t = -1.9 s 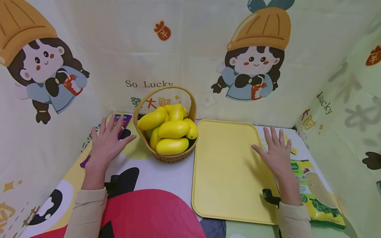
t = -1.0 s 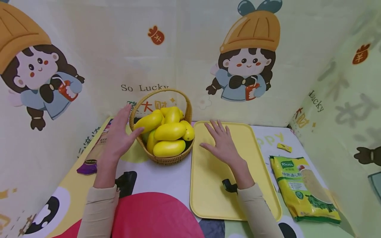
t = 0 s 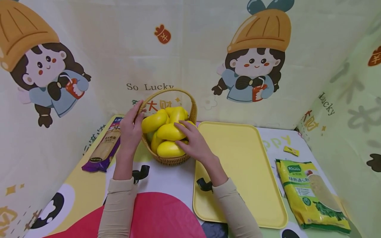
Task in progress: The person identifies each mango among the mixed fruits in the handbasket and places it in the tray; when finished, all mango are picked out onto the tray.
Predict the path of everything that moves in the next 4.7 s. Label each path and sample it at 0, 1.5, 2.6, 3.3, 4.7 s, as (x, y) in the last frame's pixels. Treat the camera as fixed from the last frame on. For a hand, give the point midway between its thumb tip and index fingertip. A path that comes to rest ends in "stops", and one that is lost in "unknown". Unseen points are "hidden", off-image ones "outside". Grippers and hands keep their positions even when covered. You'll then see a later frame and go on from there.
yellow mango: (172, 132) (214, 125) (206, 134) (204, 130) (205, 130)
right hand: (173, 134) (217, 127) (211, 133) (208, 132) (190, 129)

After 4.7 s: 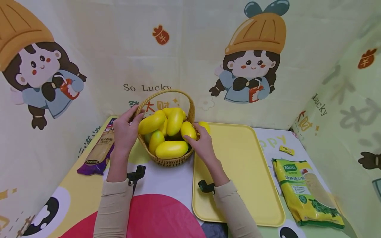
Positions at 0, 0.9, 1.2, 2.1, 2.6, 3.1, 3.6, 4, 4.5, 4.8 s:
yellow mango: (189, 131) (187, 133) (189, 132) (210, 123) (217, 125) (220, 130) stops
right hand: (188, 130) (186, 133) (188, 133) (211, 123) (218, 125) (221, 131) (218, 134) (218, 133) (219, 132) (217, 129)

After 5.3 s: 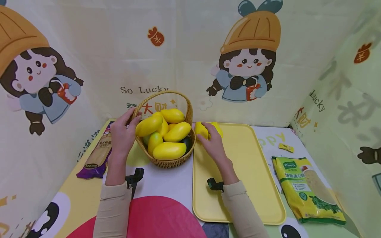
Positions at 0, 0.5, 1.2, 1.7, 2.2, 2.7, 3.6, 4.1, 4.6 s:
yellow mango: (169, 151) (169, 151) (167, 152) (170, 149) (182, 140) (203, 131) (228, 145) (234, 138) (232, 137)
right hand: (199, 130) (178, 138) (166, 152) (170, 150) (183, 141) (204, 132) (232, 145) (243, 138) (237, 134)

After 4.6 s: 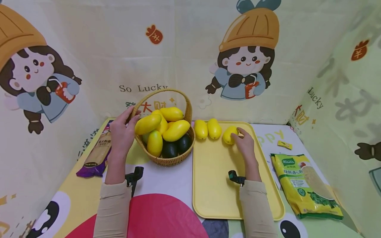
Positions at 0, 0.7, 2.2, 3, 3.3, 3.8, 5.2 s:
yellow mango: (176, 130) (176, 130) (176, 130) (175, 130) (174, 132) (169, 135) (178, 133)
right hand: (236, 131) (233, 130) (207, 126) (184, 126) (183, 128) (178, 133) (179, 135)

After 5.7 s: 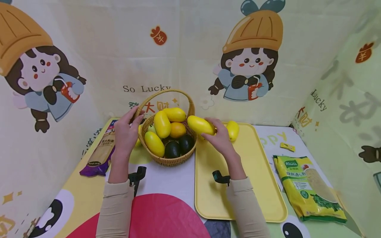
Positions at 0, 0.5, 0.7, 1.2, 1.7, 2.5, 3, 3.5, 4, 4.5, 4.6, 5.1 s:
yellow mango: (201, 126) (223, 120) (234, 120) (246, 125) (247, 132) stops
right hand: (203, 127) (226, 121) (236, 120) (249, 126) (252, 132) (251, 128) (221, 126) (194, 131) (168, 139) (153, 143) stops

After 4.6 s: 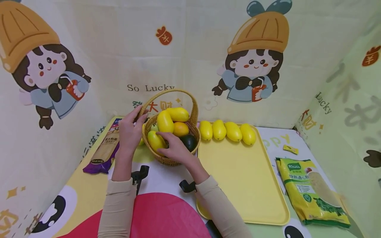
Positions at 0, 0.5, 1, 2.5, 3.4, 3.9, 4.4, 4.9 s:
yellow mango with green tip: (157, 141) (155, 141) (162, 136) (205, 135) (209, 152) (208, 152) (210, 151) (216, 151)
right hand: (155, 142) (155, 142) (161, 134) (205, 133) (212, 152) (211, 148) (211, 140) (192, 135)

